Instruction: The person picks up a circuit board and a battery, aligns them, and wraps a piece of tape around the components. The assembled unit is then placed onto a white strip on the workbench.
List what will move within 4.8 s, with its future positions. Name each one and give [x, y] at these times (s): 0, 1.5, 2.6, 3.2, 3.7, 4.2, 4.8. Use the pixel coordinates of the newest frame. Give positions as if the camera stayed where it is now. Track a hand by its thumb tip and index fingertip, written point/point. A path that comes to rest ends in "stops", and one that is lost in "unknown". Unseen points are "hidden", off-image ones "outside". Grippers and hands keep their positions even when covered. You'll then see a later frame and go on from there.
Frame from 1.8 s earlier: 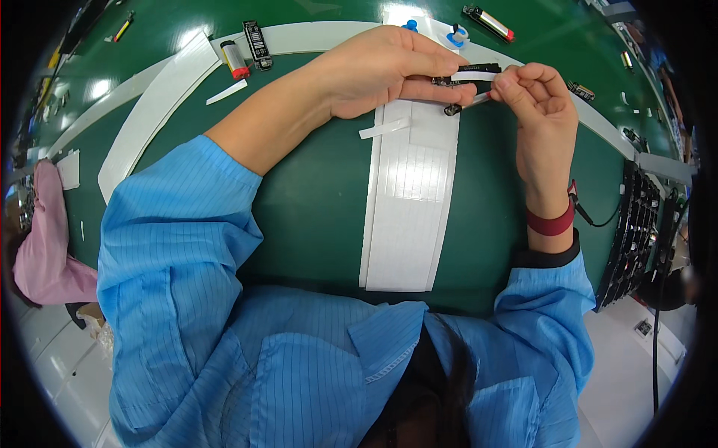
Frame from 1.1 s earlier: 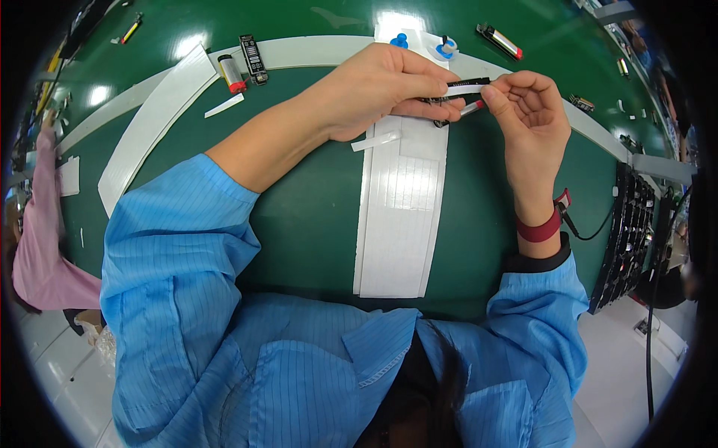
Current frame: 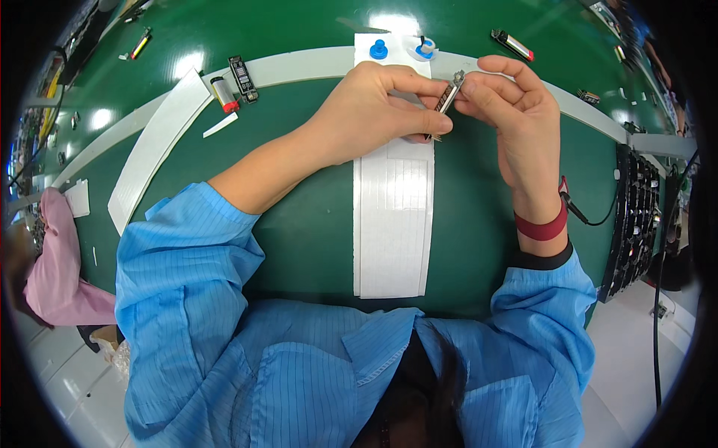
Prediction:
circuit board with wired battery: [448, 99] [450, 88] [450, 99] [447, 91] [446, 91] [436, 87] [556, 73]
left hand: [442, 128]/[451, 98] [430, 82]/[450, 80] [447, 107]/[452, 92] [454, 126]/[463, 102] [437, 114]/[450, 84] [438, 84]/[453, 75] [428, 83]/[447, 57]
right hand: [473, 85]/[478, 64] [494, 79]/[466, 41] [463, 84]/[473, 49] [460, 78]/[468, 55] [488, 87]/[489, 80] [483, 71]/[463, 62] [528, 53]/[530, 41]

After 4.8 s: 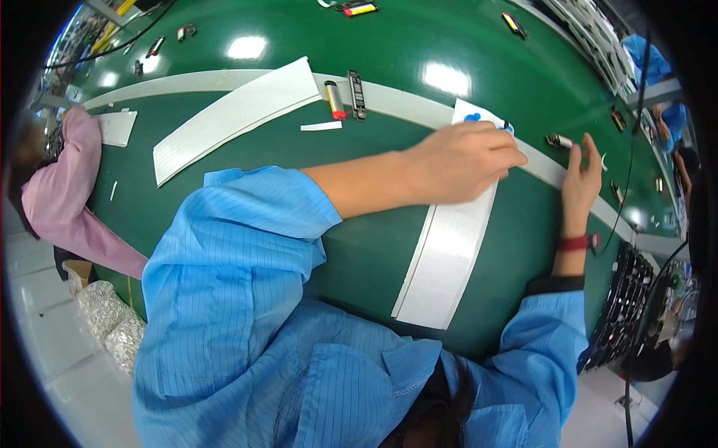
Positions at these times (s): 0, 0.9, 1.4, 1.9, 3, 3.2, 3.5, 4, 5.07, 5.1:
circuit board with wired battery: [359, 8] [424, 40] [459, 64] [505, 175] [504, 167] [505, 167] [505, 169] [504, 170] hidden hidden
white tape strip: [439, 193] [439, 193] [435, 185] [519, 158] [503, 159] [505, 162] stops
left hand: [499, 160]/[519, 144] [422, 22]/[415, 18] [453, 44]/[452, 42] [500, 145]/[506, 148] [493, 140]/[502, 153] unknown
right hand: [572, 151]/[576, 140] [483, 176]/[483, 158] [466, 181]/[466, 166] [551, 165]/[553, 151] [528, 166]/[539, 169] [529, 168]/[540, 173] stops

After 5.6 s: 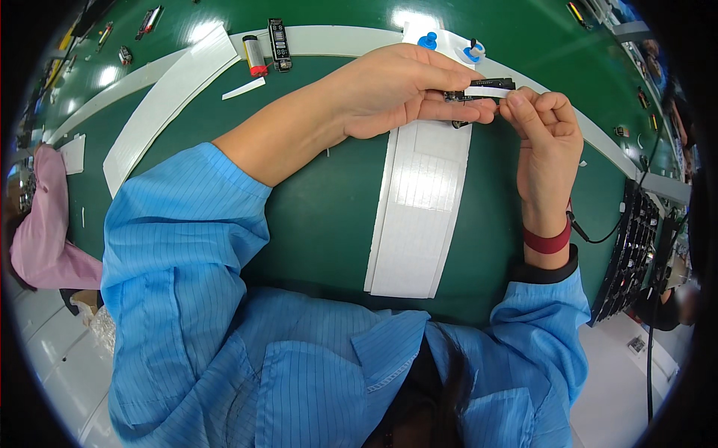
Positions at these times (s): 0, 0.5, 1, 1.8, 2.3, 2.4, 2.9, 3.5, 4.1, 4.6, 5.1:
circuit board with wired battery: hidden [488, 102] [492, 128] [505, 116] [502, 110] [500, 104] [501, 100] [518, 97] [505, 113] [500, 105] [497, 103]
white tape strip: [487, 92] [488, 97] [492, 116] hidden hidden hidden hidden hidden hidden hidden hidden
right hand: [518, 99]/[534, 104] [517, 100]/[537, 106] [520, 108]/[526, 93] [517, 98]/[513, 79] [517, 99]/[519, 79] [519, 99]/[520, 79] [527, 98]/[533, 78] [555, 79]/[572, 73] [530, 109]/[510, 65] [515, 96]/[525, 64] [516, 94]/[529, 67]

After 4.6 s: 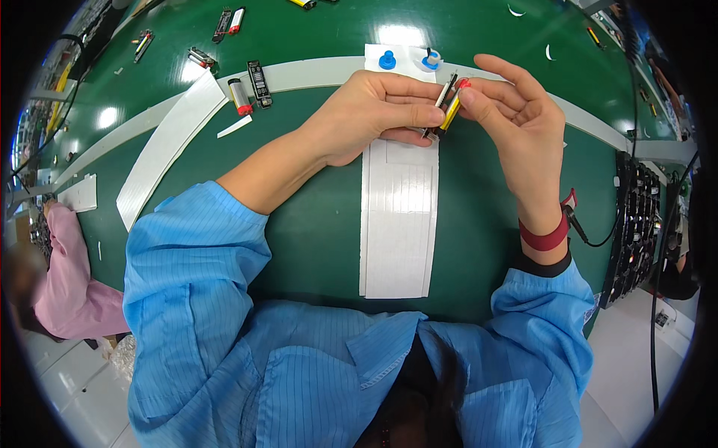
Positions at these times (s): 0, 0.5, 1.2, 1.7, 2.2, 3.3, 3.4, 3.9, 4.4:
circuit board with wired battery: [448, 106] [448, 105] [450, 112] [445, 179] [536, 71] stops
circuit board with wired battery: hidden hidden hidden outside hidden [432, 67] [434, 87] [428, 88] [428, 105]
white tape strip: hidden hidden hidden hidden hidden [506, 24] [461, 46] [484, 58] [449, 97]
left hand: [437, 112]/[447, 97] [448, 121]/[458, 98] [448, 133]/[458, 113] [436, 191]/[453, 182] outside [417, 52]/[430, 42] [432, 74]/[444, 61] [418, 74]/[439, 80] [419, 79]/[444, 88]
right hand: [468, 94]/[474, 63] [469, 93]/[480, 65] [480, 104]/[478, 93] [482, 141]/[473, 127] [525, 48]/[536, 40] [462, 100]/[525, 44] [465, 89]/[512, 36] [478, 91]/[517, 48] [483, 91]/[485, 84]

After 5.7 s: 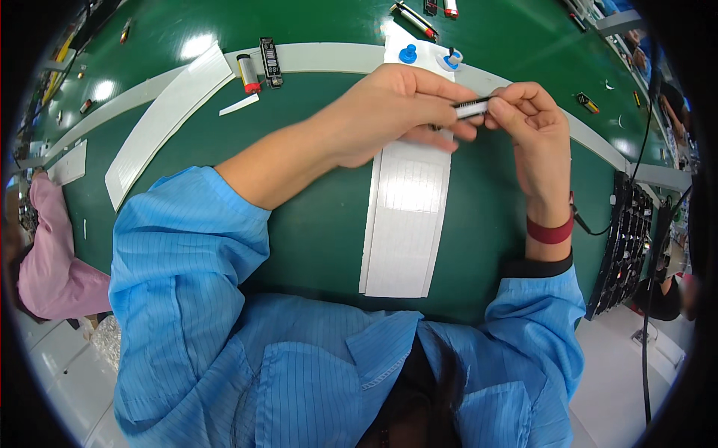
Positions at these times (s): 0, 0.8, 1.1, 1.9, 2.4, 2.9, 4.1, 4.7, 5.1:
circuit board with wired battery: [469, 110] [469, 113] [467, 104] [466, 95] [468, 105] [468, 109] [471, 136] [490, 52] [490, 52]
left hand: [455, 108]/[472, 102] [459, 142]/[465, 114] [458, 135]/[462, 107] [452, 83]/[473, 89] [454, 108]/[467, 100] [457, 113]/[468, 98] [450, 153]/[450, 158] [474, 15]/[471, 8] outside
right hand: [505, 97]/[517, 88] [494, 101]/[496, 88] [495, 97]/[500, 82] [509, 91]/[482, 63] [491, 100]/[500, 77] [486, 93]/[505, 84] [499, 137]/[501, 129] [467, 99]/[466, 96] [463, 103]/[462, 99]

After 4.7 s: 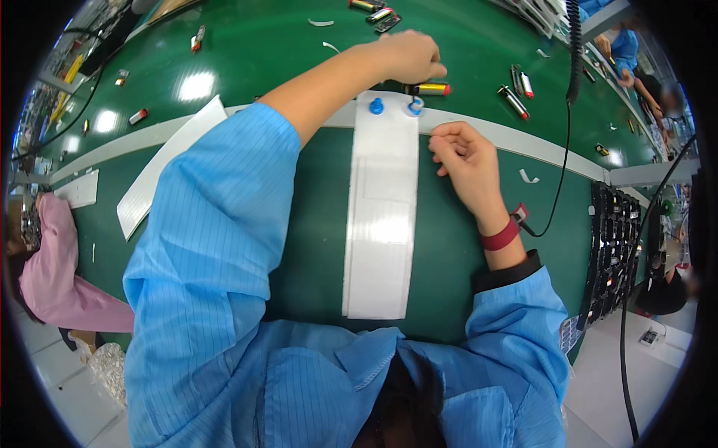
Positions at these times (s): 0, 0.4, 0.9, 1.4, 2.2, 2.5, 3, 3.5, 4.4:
circuit board with wired battery: [384, 19] [404, 21] [351, 80] [366, 71] [409, 146] [406, 147] [403, 147] [412, 150] [416, 149]
white tape strip: hidden hidden hidden [348, 209] [429, 141] [425, 137] [423, 139] [424, 143] [430, 142]
left hand: [439, 59]/[438, 51] [393, 25]/[387, 24] [355, 71]/[353, 64] [357, 71]/[359, 70] [402, 125]/[419, 135] unknown
right hand: [433, 140]/[433, 137] [430, 144]/[429, 141] [398, 164]/[397, 146] [382, 204]/[373, 188] [460, 136]/[461, 120] [454, 132]/[455, 120] [450, 135]/[453, 125] [449, 140]/[461, 131] [452, 137]/[467, 133]

